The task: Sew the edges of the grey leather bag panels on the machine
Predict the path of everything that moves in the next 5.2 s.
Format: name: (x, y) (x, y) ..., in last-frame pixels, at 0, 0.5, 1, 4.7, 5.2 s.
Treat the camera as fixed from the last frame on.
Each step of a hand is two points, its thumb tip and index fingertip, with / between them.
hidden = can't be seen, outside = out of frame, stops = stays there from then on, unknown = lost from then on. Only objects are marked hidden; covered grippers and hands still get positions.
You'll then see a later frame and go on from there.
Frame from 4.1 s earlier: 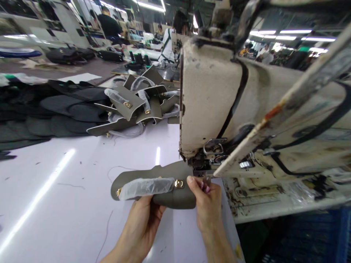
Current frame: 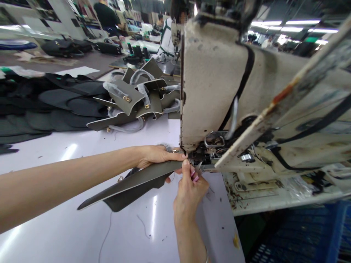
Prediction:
grey leather bag panel with wrapped handle: hidden (164, 208) (188, 209) hidden (123, 170)
grey leather bag panel with wrapped handle: hidden hidden hidden outside (296, 259)
pink-handled thread snips: hidden (203, 174) (207, 173) outside outside

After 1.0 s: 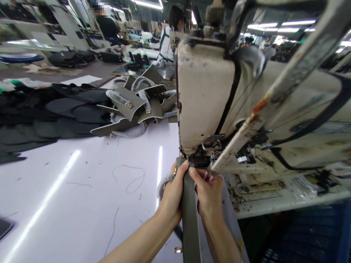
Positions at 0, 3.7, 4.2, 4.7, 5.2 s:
grey leather bag panel with wrapped handle: (189, 212) hidden (125, 175) stops
grey leather bag panel with wrapped handle: hidden outside (301, 261) (218, 203) (168, 167)
pink-handled thread snips: (208, 175) outside outside (219, 231) (208, 188)
right hand: (192, 168)/(188, 175) outside outside (195, 231)/(195, 214) (192, 182)/(187, 197)

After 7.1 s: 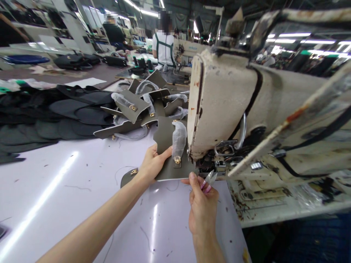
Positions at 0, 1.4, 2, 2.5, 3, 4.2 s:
grey leather bag panel with wrapped handle: (175, 149) (167, 153) (158, 160) (142, 170) (143, 190) (165, 190)
pink-handled thread snips: (208, 183) (201, 182) (203, 184) (196, 192) (213, 186) (213, 186)
left hand: (177, 149)/(174, 146) (168, 143)/(166, 145) (158, 154)/(154, 145) unknown
right hand: (191, 174)/(186, 182) (190, 172)/(181, 182) (192, 172)/(186, 186) (189, 179)/(186, 193) (197, 177)/(209, 194) (202, 178)/(204, 195)

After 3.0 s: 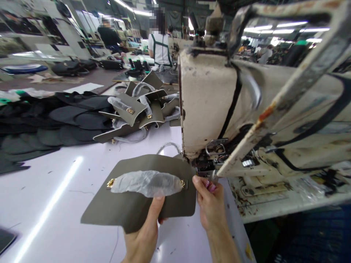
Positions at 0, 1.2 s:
grey leather bag panel with wrapped handle: (143, 191) (165, 190)
left hand: (163, 196)/(158, 199) (186, 246)/outside

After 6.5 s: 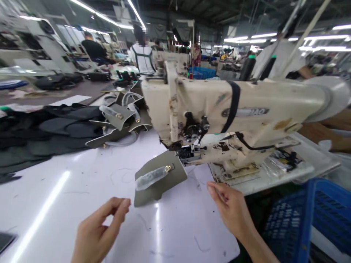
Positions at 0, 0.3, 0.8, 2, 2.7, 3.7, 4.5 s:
pink-handled thread snips: (220, 196) (187, 168) (196, 167) (197, 165) (195, 167) (199, 170) (200, 172)
right hand: (212, 191)/(208, 188) (175, 165)/(178, 176) (182, 168)/(182, 173) (182, 166)/(186, 177) (179, 169)/(179, 173) (180, 172)/(182, 171) (183, 174)/(181, 172)

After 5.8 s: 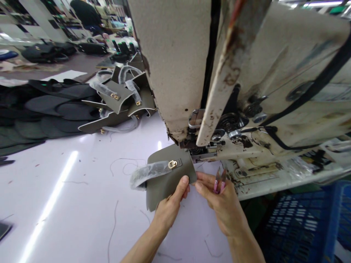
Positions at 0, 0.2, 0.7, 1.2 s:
left hand: (187, 178)/(185, 195) (186, 179)/(183, 194) (187, 176)/(186, 193) (163, 186)/(162, 163)
right hand: (195, 183)/(192, 174) (191, 187)/(190, 176) (193, 176)/(190, 177) (193, 174)/(191, 182)

